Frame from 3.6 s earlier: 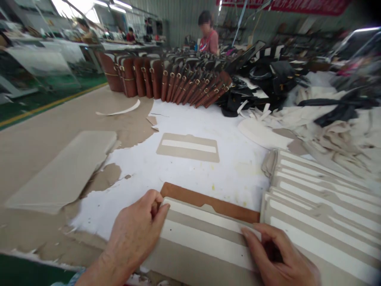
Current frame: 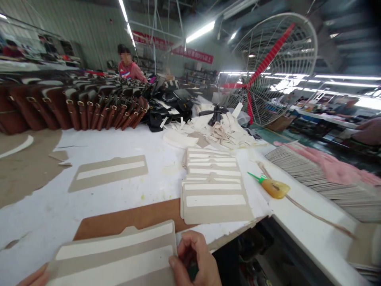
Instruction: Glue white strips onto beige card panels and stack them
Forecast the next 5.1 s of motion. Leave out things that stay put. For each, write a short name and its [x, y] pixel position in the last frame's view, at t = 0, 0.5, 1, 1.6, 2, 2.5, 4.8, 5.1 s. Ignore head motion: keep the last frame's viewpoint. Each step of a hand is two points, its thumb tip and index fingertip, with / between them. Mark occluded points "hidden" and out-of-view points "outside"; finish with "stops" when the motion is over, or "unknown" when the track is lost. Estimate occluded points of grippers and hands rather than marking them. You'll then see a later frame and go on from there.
beige card panel with white strips: [116, 264] [206, 203] [209, 200] [212, 198] stops
beige card panel with white strips: [111, 172] [111, 172] [111, 172] [113, 174] [110, 193] [125, 270] [122, 272] [122, 272]
glue bottle with green nozzle: [274, 188] [274, 188] [274, 188] hidden hidden hidden [237, 205] [211, 205]
right hand: [175, 257]/[177, 252] [240, 200]/[241, 199] unknown

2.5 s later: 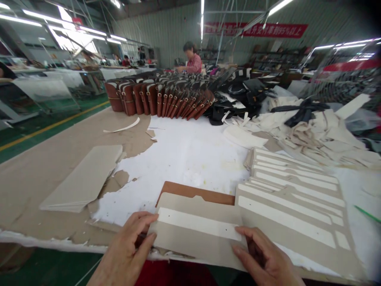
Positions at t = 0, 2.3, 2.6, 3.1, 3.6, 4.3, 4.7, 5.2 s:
glue bottle with green nozzle: hidden outside [332, 221] [297, 234] [303, 235] [184, 192] [176, 192] [171, 192]
left hand: [154, 230]/[159, 218] [198, 253]/[201, 238] [200, 253]/[202, 239] [200, 256]/[201, 237] [204, 258]/[204, 240] [214, 262]/[201, 241] [216, 264]/[200, 243] [215, 265]/[202, 240]
right hand: [235, 241]/[235, 234] outside [351, 213]/[318, 204] [318, 228]/[295, 217] [319, 225]/[295, 212] [187, 193]/[189, 179] [180, 192]/[178, 182] [175, 194]/[171, 191]

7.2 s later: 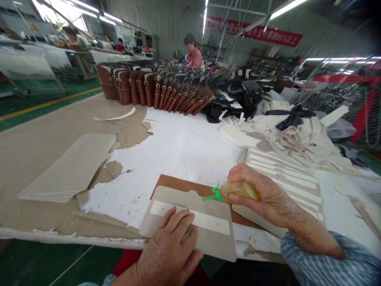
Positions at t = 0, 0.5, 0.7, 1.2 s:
glue bottle with green nozzle: [239, 192] [265, 200] [273, 203] [263, 201]
right hand: [228, 194]/[228, 189] [254, 201]/[253, 191] [264, 204]/[262, 193] [255, 203]/[255, 191]

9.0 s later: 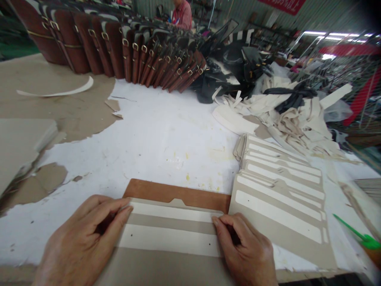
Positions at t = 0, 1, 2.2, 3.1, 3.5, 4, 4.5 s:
beige card panel with white strips: [171, 242] [171, 242] [174, 254] [175, 246] [162, 247] outside [158, 239]
narrow white strip: [175, 213] [176, 214] [177, 223] [176, 216] [165, 213] [213, 244] [161, 207]
left hand: [128, 209]/[131, 206] [166, 235]/[174, 220] [118, 251]/[128, 233] [122, 237]/[123, 209] [102, 254]/[109, 217] outside/[118, 238] [107, 215]/[94, 185]
right hand: [217, 221]/[217, 228] [193, 231]/[181, 224] [242, 268]/[237, 253] [225, 251]/[216, 232] [206, 252]/[217, 229] outside/[287, 269] [206, 233]/[208, 222]

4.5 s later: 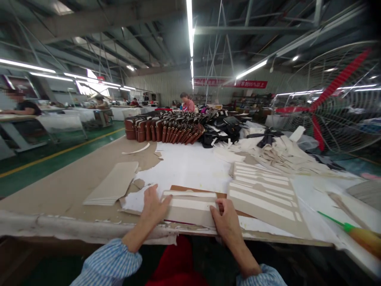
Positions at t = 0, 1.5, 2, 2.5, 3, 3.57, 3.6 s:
left hand: [167, 195]/[161, 183] [186, 207]/[188, 200] [183, 206]/[186, 197] [173, 208]/[173, 199] [174, 212]/[172, 198] stops
right hand: [213, 205]/[215, 203] [194, 201]/[189, 204] [204, 203]/[198, 202] [204, 205]/[199, 204] [207, 207]/[199, 203] stops

